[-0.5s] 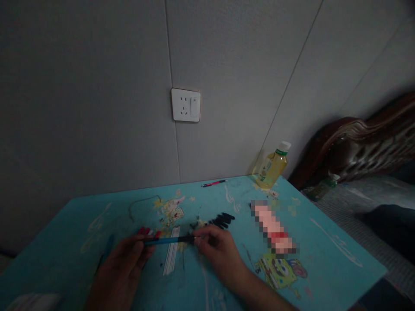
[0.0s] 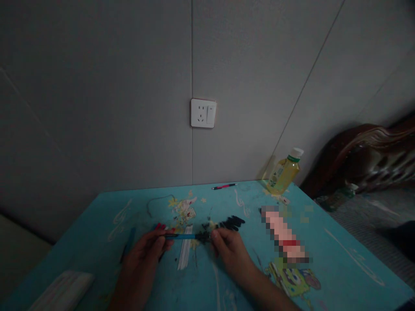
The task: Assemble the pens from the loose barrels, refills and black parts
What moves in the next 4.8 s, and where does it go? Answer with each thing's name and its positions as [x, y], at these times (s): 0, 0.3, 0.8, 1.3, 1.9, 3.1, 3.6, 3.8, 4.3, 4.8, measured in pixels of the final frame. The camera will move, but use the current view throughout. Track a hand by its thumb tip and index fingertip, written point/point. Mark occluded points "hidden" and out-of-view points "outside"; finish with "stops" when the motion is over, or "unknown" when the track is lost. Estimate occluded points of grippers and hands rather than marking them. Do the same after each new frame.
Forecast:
blue pen with black grip: [185, 236] [189, 240] [189, 240] [187, 242] [188, 242] [193, 244] [224, 192] [227, 189] [224, 192] [224, 192]
left hand: [165, 240]/[164, 233] [166, 240]/[167, 235] [165, 241]/[166, 235] [170, 238]/[174, 254] [170, 245]/[178, 243] [175, 254]/[180, 248] [181, 262]/[189, 256] [182, 265]/[189, 261] [183, 267]/[191, 263] [183, 264]/[185, 260]
right hand: [213, 234]/[210, 247] [214, 234]/[211, 251] [214, 237]/[212, 252] [213, 241]/[207, 241] [214, 235]/[215, 254] [211, 245]/[203, 239] [236, 192]/[233, 192] [235, 190]/[233, 188] [223, 219]/[219, 212] [221, 230]/[215, 227]

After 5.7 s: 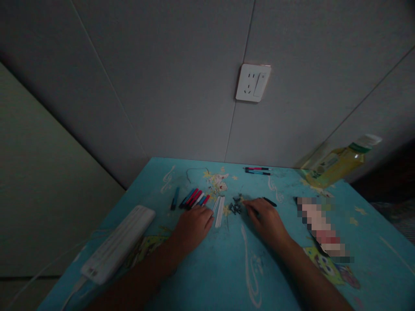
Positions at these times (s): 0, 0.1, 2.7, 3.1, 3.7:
left hand: [212, 218]/[211, 221] [212, 218]/[212, 221] [210, 218]/[207, 221] [209, 217]/[208, 221] [204, 209]/[204, 208]

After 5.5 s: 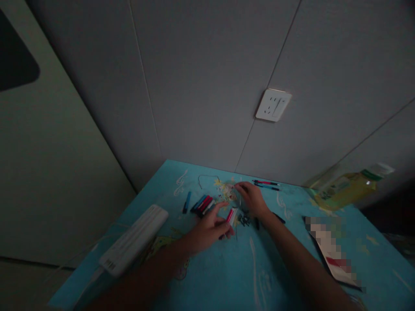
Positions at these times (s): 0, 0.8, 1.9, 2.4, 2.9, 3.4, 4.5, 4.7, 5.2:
red pen barrel: [227, 220] [230, 232] [229, 231] [221, 230] [222, 232] [226, 231] [231, 231] [234, 237] [224, 237]
white pen refill: [239, 197] [246, 233] [241, 222] [247, 214] [242, 232] [251, 230] [258, 237] [256, 233] [237, 239]
left hand: [233, 223]/[234, 210] [236, 232]/[236, 235] [234, 234]/[233, 237] [229, 226]/[226, 230] [230, 229]/[224, 234] [229, 235]/[230, 231] [236, 234]/[235, 237] [241, 241]/[243, 240] [233, 235]/[231, 241]
right hand: [237, 188]/[235, 189] [247, 225]/[238, 225] [241, 236]/[233, 225] [252, 230]/[240, 216] [241, 241]/[241, 237] [242, 232]/[237, 235] [270, 218]/[248, 214] [272, 219]/[248, 215] [243, 238]/[239, 248]

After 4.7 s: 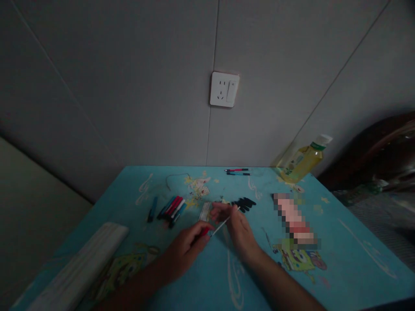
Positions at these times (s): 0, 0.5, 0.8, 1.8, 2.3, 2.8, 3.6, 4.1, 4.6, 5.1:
red pen barrel: [203, 233] [194, 236] [196, 236] [195, 224] [196, 227] [197, 230] stops
white pen refill: [222, 224] [206, 234] [206, 231] [209, 220] [205, 223] [204, 228] stops
left hand: [209, 236]/[213, 233] [203, 232]/[202, 237] [204, 233]/[204, 238] [198, 226]/[202, 224] [199, 227]/[202, 224] [201, 231]/[202, 226] [201, 231]/[202, 228] [201, 234]/[200, 234] stops
right hand: [235, 206]/[215, 208] [211, 232]/[210, 243] [211, 231]/[208, 236] [217, 224]/[211, 223] [215, 224]/[208, 223] [212, 230]/[212, 236] [210, 229]/[209, 236] [209, 231]/[206, 236] [210, 229]/[209, 232] [208, 231]/[209, 236]

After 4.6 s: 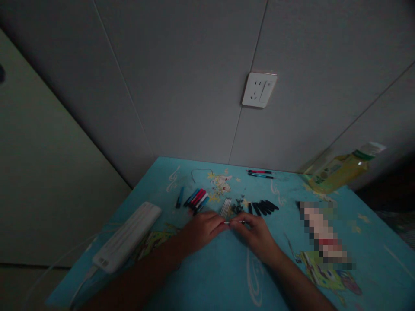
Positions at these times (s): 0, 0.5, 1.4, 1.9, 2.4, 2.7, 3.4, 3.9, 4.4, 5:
red pen barrel: [220, 225] [219, 225] [219, 223] [218, 221] [217, 220] [217, 220] [216, 218] [216, 218] [218, 221] [217, 217]
white pen refill: [229, 223] [227, 224] [225, 222] [227, 220] [226, 217] [226, 217] [225, 215] [225, 215] [226, 220] hidden
left hand: [226, 227]/[224, 229] [224, 228]/[221, 230] [224, 225]/[224, 220] [222, 223]/[219, 224] [221, 220]/[218, 222] [221, 220]/[218, 222] [220, 218]/[218, 220] [219, 220]/[217, 221] [222, 223]/[219, 223] [214, 220]/[227, 210]
right hand: [233, 223]/[231, 226] [230, 225]/[230, 229] [233, 222]/[233, 228] [252, 207]/[249, 207] [247, 216]/[245, 216] [244, 217]/[242, 218] [240, 215]/[237, 217] [239, 216]/[236, 218] [235, 220]/[232, 220] [254, 213]/[252, 208]

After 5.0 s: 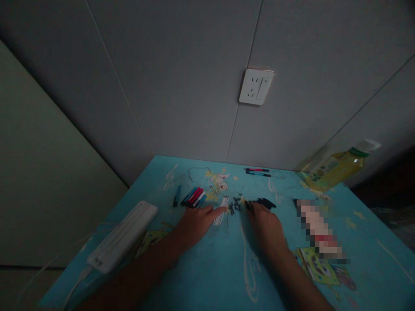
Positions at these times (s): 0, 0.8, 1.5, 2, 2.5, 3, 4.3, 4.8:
black pen grip section: [248, 206] [232, 207] [226, 213] [226, 216] [227, 212] [227, 216] [225, 212] [224, 210]
left hand: [212, 218]/[225, 208] [215, 215]/[222, 207] [219, 218]/[217, 218] [218, 221]/[224, 215] [217, 217]/[222, 213] [221, 220]/[221, 217] [218, 216]/[220, 213] [218, 215]/[219, 211]
right hand: [251, 210]/[250, 206] [242, 212]/[232, 205] [235, 217]/[225, 212] [231, 221]/[225, 216] [231, 218]/[229, 211] [230, 220]/[229, 216] [240, 209]/[238, 210] [244, 210]/[241, 211]

